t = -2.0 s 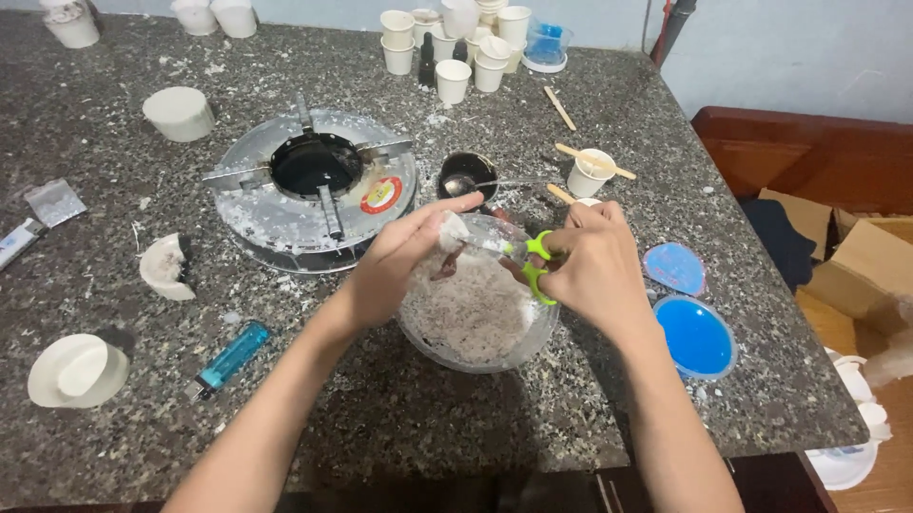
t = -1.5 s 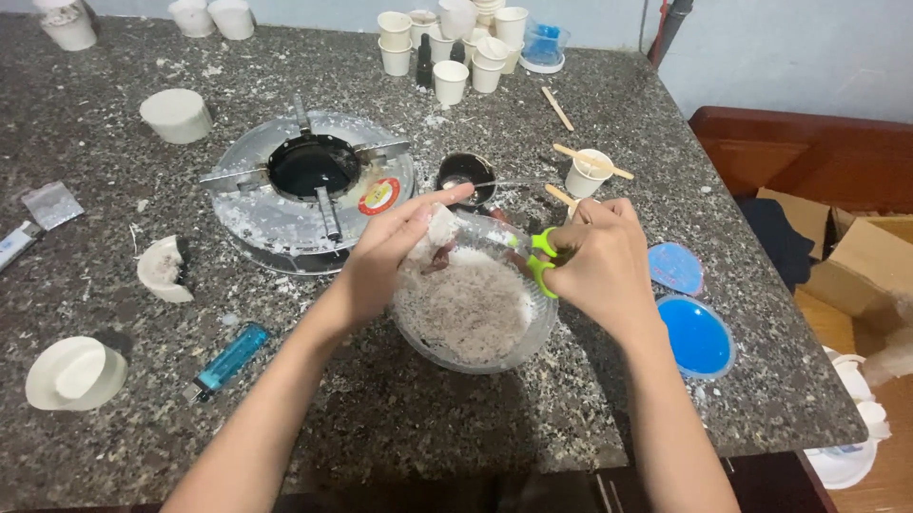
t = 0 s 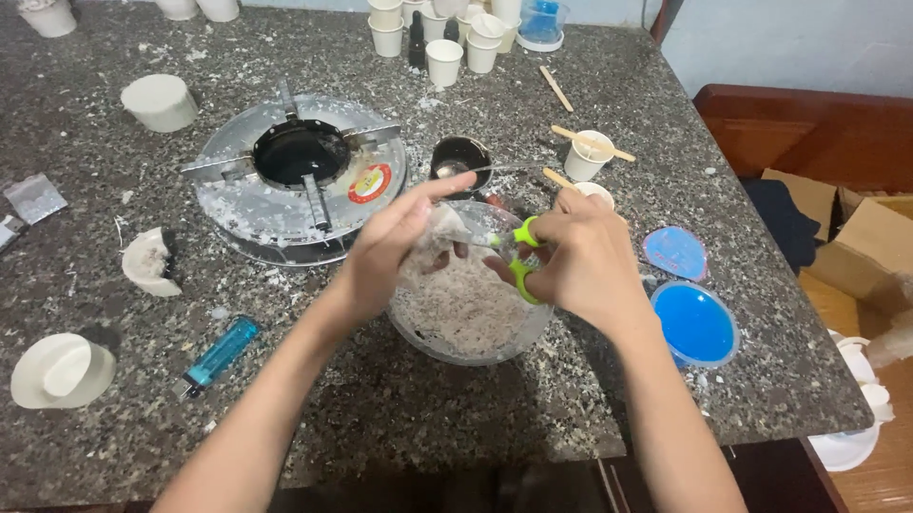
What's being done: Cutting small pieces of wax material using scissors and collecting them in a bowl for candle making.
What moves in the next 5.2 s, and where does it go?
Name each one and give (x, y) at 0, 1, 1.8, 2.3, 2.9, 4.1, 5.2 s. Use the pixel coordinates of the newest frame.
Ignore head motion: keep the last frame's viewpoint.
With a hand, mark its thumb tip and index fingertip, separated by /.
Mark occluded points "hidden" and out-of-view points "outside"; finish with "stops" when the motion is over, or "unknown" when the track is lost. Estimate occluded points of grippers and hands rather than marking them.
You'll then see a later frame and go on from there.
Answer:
green-handled scissors: (499, 244) (515, 230) (522, 222) (537, 216) (527, 226) (499, 237) (517, 227)
white wax chunk: (437, 234) (406, 212) (419, 211) (407, 220) (399, 233) (425, 235) (430, 225)
left hand: (417, 191)/(468, 168) (403, 201)/(436, 148) (421, 201)/(452, 166) (408, 194)/(440, 155) (405, 189)/(447, 160) (427, 198)/(469, 184) (423, 191)/(463, 177)
right hand: (503, 268)/(537, 262) (506, 257)/(547, 255) (529, 236)/(567, 255) (568, 240)/(574, 246) (533, 235)/(572, 239) (522, 255)/(546, 253) (511, 249)/(546, 250)

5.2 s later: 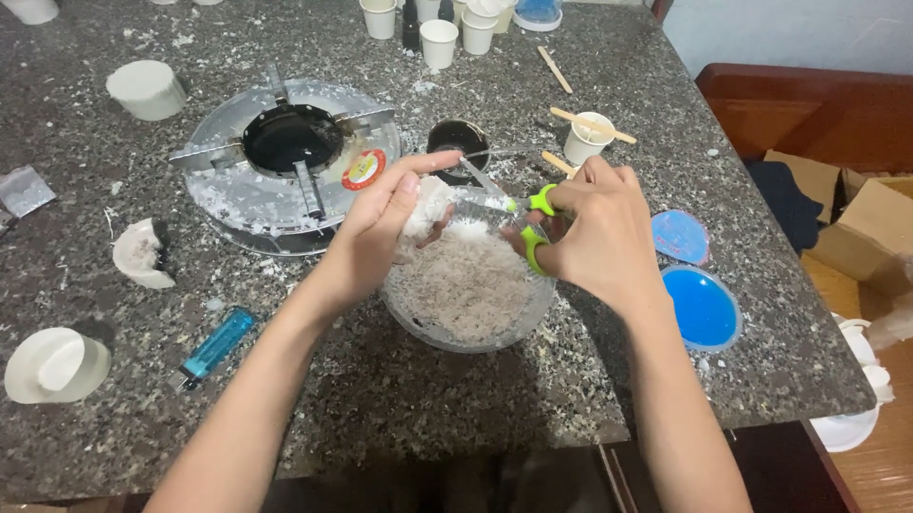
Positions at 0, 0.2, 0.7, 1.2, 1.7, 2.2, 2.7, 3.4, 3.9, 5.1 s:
green-handled scissors: (515, 212) (519, 208) (500, 223) (511, 224) (514, 221) (514, 216) (501, 226) (506, 225) (508, 220) (500, 226)
left hand: (416, 176)/(458, 160) (407, 170)/(451, 157) (413, 173)/(457, 158) (423, 179)/(467, 171) (420, 178)/(466, 175) (395, 161)/(450, 151) (406, 167)/(457, 157) (407, 168)/(459, 159) (397, 162)/(451, 152) (412, 172)/(457, 173)
right hand: (509, 235)/(545, 235) (518, 232)/(553, 233) (494, 244)/(546, 243) (511, 234)/(562, 254) (537, 235)/(574, 249) (539, 233)/(560, 245) (501, 247)/(538, 245) (502, 248)/(540, 250) (507, 238)/(551, 252) (496, 253)/(533, 247)

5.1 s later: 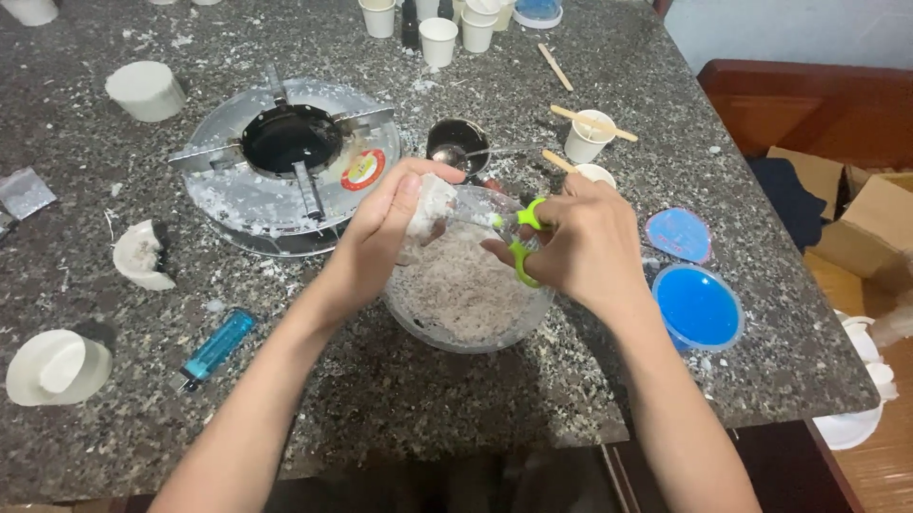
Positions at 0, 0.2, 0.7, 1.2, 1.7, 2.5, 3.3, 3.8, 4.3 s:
white wax chunk: (429, 208) (430, 205) (425, 204) (421, 203) (407, 200) (423, 216) stops
left hand: (411, 172)/(457, 172) (408, 169)/(458, 173) (407, 168)/(458, 173) (400, 166)/(456, 170) (385, 157)/(441, 157) (412, 173)/(457, 179) (417, 181)/(461, 190) (409, 177)/(454, 190) (410, 174)/(451, 195)

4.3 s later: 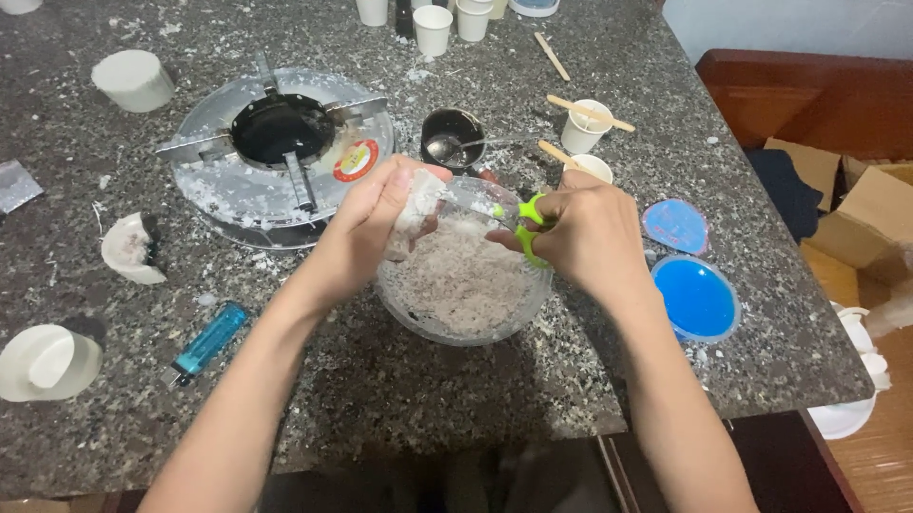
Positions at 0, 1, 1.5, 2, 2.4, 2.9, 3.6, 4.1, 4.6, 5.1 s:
green-handled scissors: (501, 215) (503, 213) (497, 225) (492, 227) (437, 285) (437, 310) (470, 234) (473, 231) (480, 228) (485, 228)
white wax chunk: (415, 208) (410, 201) (421, 210) (407, 215) (343, 272) (345, 299) (390, 218) (378, 208) (404, 219) (389, 217)
left hand: (403, 165)/(446, 187) (401, 163)/(452, 159) (413, 177)/(459, 186) (402, 164)/(452, 180) (332, 228)/(377, 239) (332, 251)/(378, 278) (375, 172)/(423, 182) (365, 157)/(414, 163) (388, 177)/(439, 181) (375, 168)/(425, 177)
right hand: (497, 241)/(535, 241) (498, 242)/(536, 242) (493, 255)/(525, 250) (486, 256)/(518, 251) (490, 309)/(480, 301) (486, 318)/(495, 328) (474, 264)/(498, 253) (476, 263)/(511, 261) (508, 258)/(520, 256) (505, 244)/(535, 263)

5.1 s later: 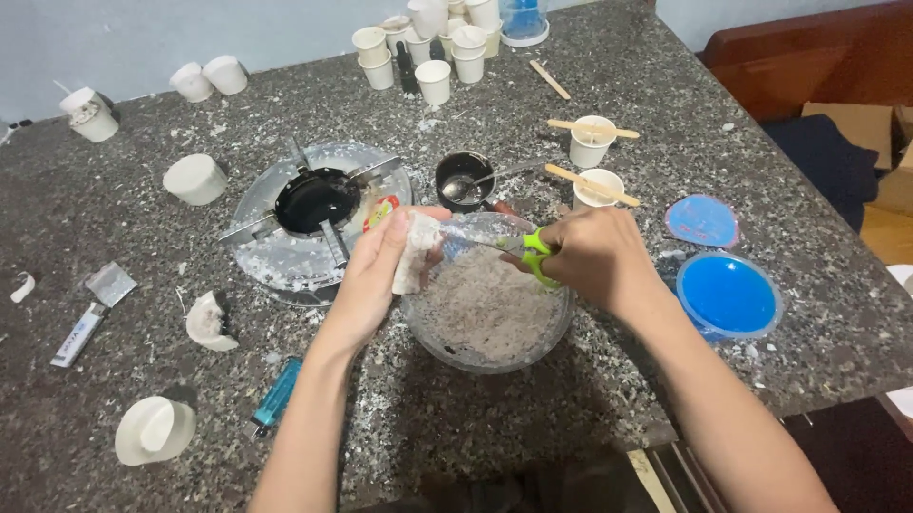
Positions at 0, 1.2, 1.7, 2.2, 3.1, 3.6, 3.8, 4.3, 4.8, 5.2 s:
white wax chunk: (417, 252) (428, 253) (418, 248) (435, 260) (417, 253) (422, 255) (427, 258) (430, 260) (430, 255) (427, 248)
left hand: (398, 213)/(444, 211) (408, 214)/(456, 212) (395, 206)/(444, 197) (420, 218)/(467, 215) (397, 213)/(445, 203) (405, 214)/(453, 205) (412, 218)/(458, 213) (415, 223)/(463, 225) (411, 222)/(461, 221) (404, 215)/(454, 211)
right hand: (530, 259)/(562, 272) (526, 259)/(556, 269) (519, 261)/(549, 272) (513, 272)/(542, 273) (506, 276)/(535, 278) (502, 282)/(534, 278) (501, 287)/(533, 281) (510, 284)/(544, 284) (508, 283)/(549, 284) (522, 260)/(559, 279)

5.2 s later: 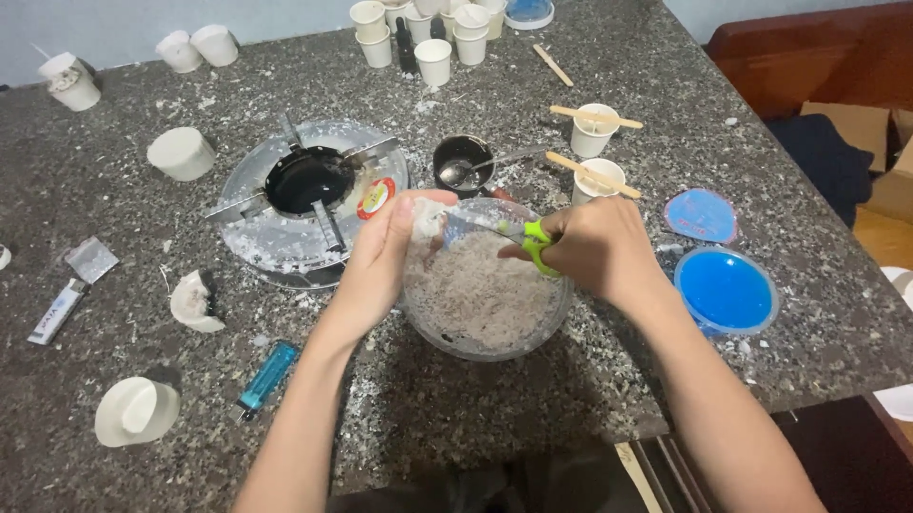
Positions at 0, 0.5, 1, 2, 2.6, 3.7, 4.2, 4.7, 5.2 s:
white wax chunk: (425, 231) (425, 234) (430, 234) (441, 240) (431, 235) (411, 232) (431, 239) (416, 232) (434, 241)
left hand: (403, 195)/(455, 194) (407, 198)/(457, 185) (412, 203)/(460, 193) (428, 210)/(474, 209) (410, 205)/(465, 202) (393, 187)/(442, 169) (414, 199)/(466, 197) (399, 191)/(452, 183) (417, 205)/(465, 203)
right hand: (521, 247)/(559, 268) (498, 257)/(537, 270) (516, 254)/(553, 268) (497, 273)/(537, 271) (505, 263)/(551, 267) (500, 258)/(554, 261) (502, 264)/(546, 268) (513, 252)/(563, 263) (504, 271)/(542, 268)

